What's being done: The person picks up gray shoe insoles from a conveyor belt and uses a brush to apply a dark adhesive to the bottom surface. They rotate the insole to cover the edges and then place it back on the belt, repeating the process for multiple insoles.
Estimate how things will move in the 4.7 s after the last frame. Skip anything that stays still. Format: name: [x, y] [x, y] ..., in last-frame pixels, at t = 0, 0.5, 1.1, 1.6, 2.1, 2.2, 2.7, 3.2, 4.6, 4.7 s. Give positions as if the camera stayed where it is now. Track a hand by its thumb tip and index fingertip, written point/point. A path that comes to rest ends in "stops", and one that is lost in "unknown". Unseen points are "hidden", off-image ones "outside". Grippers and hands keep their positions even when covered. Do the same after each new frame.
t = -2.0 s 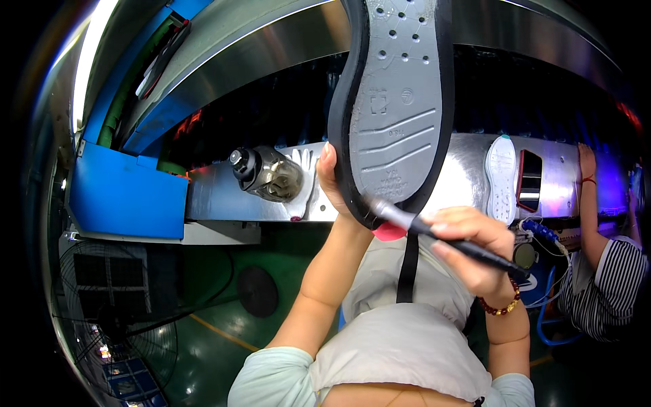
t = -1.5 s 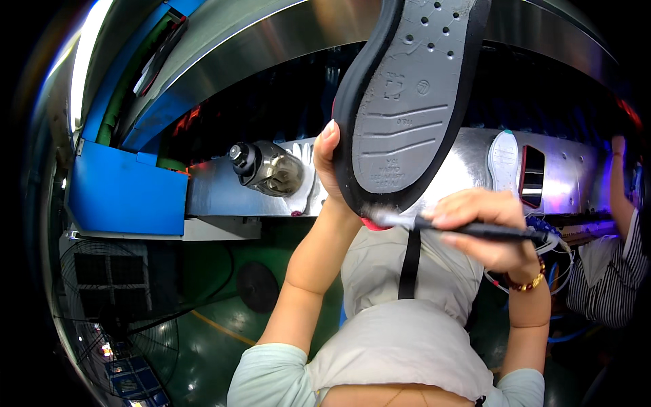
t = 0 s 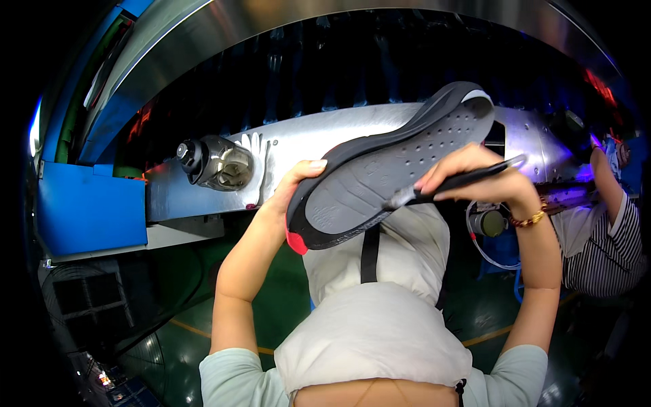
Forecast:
gray shoe sole with black rim and red tip: [392, 168] [352, 134] [381, 151] [347, 152] [365, 155] [364, 146] [307, 123] [298, 120] [407, 163] [408, 178]
black-handled glue brush with tube: [453, 182] [449, 149] [423, 98] [416, 230] [423, 154] [413, 167] [443, 197] [431, 234] [444, 221] [440, 236]
left hand: [315, 161]/[345, 163] [323, 129]/[358, 126] [325, 126]/[381, 118] [291, 140]/[343, 123] [293, 140]/[357, 122] [289, 139]/[351, 117] [239, 136]/[301, 79] [222, 130]/[284, 67] [341, 150]/[378, 151] [356, 162]/[386, 167]
right hand: [440, 203]/[428, 194] [447, 169]/[447, 146] [406, 98]/[406, 89] [398, 231]/[394, 221] [400, 178]/[392, 159] [398, 182]/[391, 164] [415, 222]/[409, 205] [424, 241]/[418, 230] [437, 246]/[428, 236] [436, 251]/[425, 246]

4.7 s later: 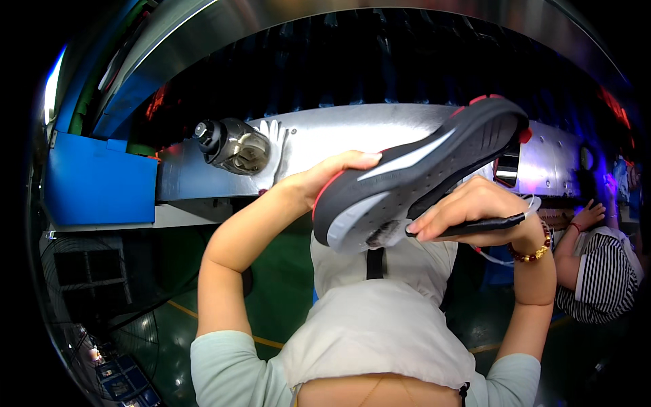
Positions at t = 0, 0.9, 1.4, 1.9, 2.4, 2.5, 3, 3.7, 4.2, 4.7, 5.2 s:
gray shoe sole with black rim and red tip: [422, 171] [395, 175] [381, 175] [402, 147] [395, 139] [394, 138] [384, 136] [373, 138] [189, 23] [136, 31] [136, 31]
black-handled glue brush with tube: [450, 229] [489, 197] [505, 194] [440, 181] [432, 137] [436, 130] [416, 160] [451, 175] [506, 155] [491, 154] [499, 172]
left hand: [374, 151]/[402, 159] [302, 163]/[337, 166] [272, 160]/[307, 158] [331, 152]/[366, 150] [351, 150]/[374, 152] [348, 148]/[372, 151] [344, 143]/[374, 146] [320, 150]/[361, 151] [145, 66]/[179, 22] outside outside
right hand: [444, 244]/[434, 238] [482, 212]/[476, 201] [496, 206]/[491, 193] [435, 180]/[427, 176] [415, 121]/[419, 142] [422, 112]/[425, 132] [407, 160]/[412, 141] [466, 165]/[446, 164] [528, 162]/[514, 150] [514, 158]/[497, 145] [499, 177]/[499, 162]

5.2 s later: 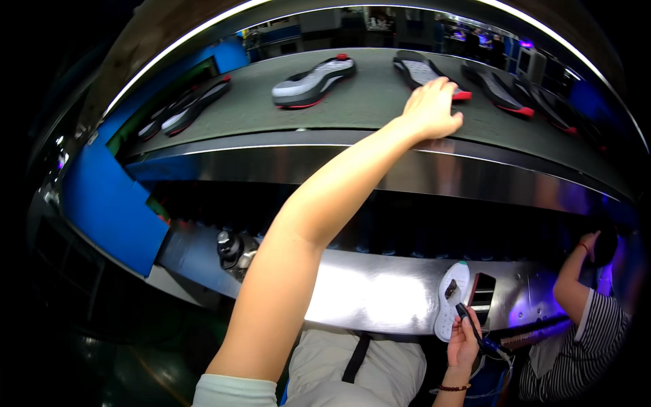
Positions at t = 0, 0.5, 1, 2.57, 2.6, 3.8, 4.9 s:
gray shoe sole with black rim and red tip: [425, 74] [458, 103] [414, 188] [374, 302] [374, 301] [392, 315] [370, 305]
black-handled glue brush with tube: [466, 316] [466, 324] [479, 316] [459, 318] [459, 319] [417, 277] [408, 339]
left hand: [458, 116]/[449, 84] [464, 115]/[449, 103] [370, 231]/[383, 208] [343, 277]/[378, 284] [343, 277]/[378, 284] [357, 286]/[398, 291] [319, 278]/[371, 271]
right hand: [465, 321]/[468, 308] [462, 325]/[467, 314] [476, 315]/[479, 306] [460, 324]/[462, 305] [459, 325]/[462, 307] [405, 279]/[406, 269] [392, 340]/[389, 327]

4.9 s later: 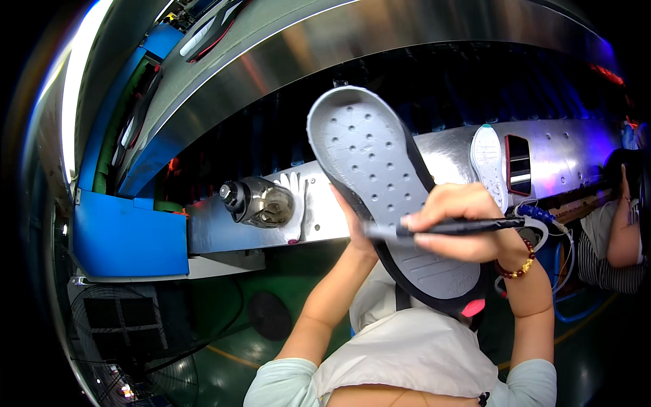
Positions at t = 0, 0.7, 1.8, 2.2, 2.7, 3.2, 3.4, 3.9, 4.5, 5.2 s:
gray shoe sole with black rim and red tip: [392, 198] [356, 172] [366, 109] [359, 114] [364, 110] [376, 107] [389, 113] [442, 187] [432, 221] [388, 168]
black-handled glue brush with tube: [446, 228] [457, 246] [439, 236] [450, 238] [423, 251] [438, 245] [446, 234] [474, 253] [494, 249] [504, 192]
left hand: [326, 189]/[379, 159] [281, 172]/[328, 130] [281, 205]/[332, 149] [281, 184]/[318, 142] [290, 190]/[327, 147] [289, 175]/[322, 137] [296, 170]/[332, 136] [379, 175]/[412, 175] [374, 206]/[399, 209] [351, 165]/[397, 158]
right hand: [426, 234]/[418, 218] [445, 256]/[437, 244] [441, 245]/[438, 226] [439, 259]/[439, 242] [422, 258]/[417, 245] [428, 260]/[421, 246] [436, 264]/[430, 248] [453, 265]/[445, 259] [482, 254]/[471, 250] [497, 213]/[494, 190]

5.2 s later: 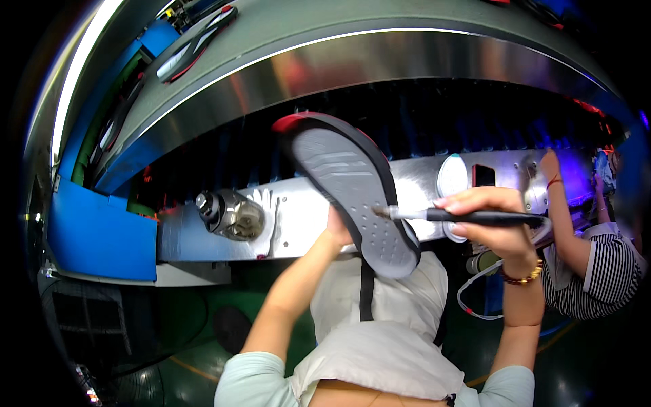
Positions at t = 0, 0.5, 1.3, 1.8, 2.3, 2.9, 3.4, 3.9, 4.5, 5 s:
gray shoe sole with black rim and red tip: [356, 191] [438, 216] [406, 220] [378, 215] [388, 218] [389, 223] [388, 213] [360, 198] [321, 183] [308, 179]
black-handled glue brush with tube: [460, 216] [471, 189] [485, 207] [429, 183] [403, 168] [431, 175] [428, 218] [431, 231] [437, 261] [430, 254]
left hand: [321, 186]/[365, 183] [434, 220]/[413, 204] [393, 213]/[413, 211] [325, 214]/[391, 192] [339, 208]/[389, 192] [337, 209]/[390, 195] [329, 209]/[391, 196] [303, 207]/[347, 177] [267, 200]/[317, 152] [247, 191]/[307, 133]
right hand: [453, 234]/[450, 213] [472, 192]/[472, 179] [485, 209]/[485, 196] [422, 183]/[419, 170] [387, 170]/[386, 157] [417, 182]/[416, 167] [420, 226]/[414, 211] [426, 251]/[420, 232] [425, 272]/[418, 257] [423, 271]/[418, 256]

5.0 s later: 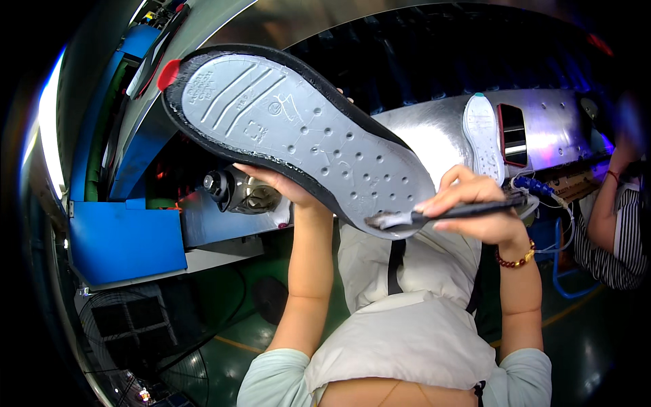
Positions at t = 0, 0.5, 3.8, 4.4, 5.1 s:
gray shoe sole with black rim and red tip: [300, 140] [320, 98] [390, 176] [385, 171] [379, 162]
black-handled glue brush with tube: [448, 212] [430, 198] [431, 207] [470, 118] [453, 159]
left hand: [234, 167]/[292, 92] [275, 182]/[315, 124] [340, 170]/[365, 171] [339, 176]/[364, 174] [338, 172]/[365, 167]
right hand: [441, 232]/[433, 215] [434, 220]/[426, 200] [420, 222]/[409, 210] [460, 118]/[457, 110] [471, 150]/[453, 148]

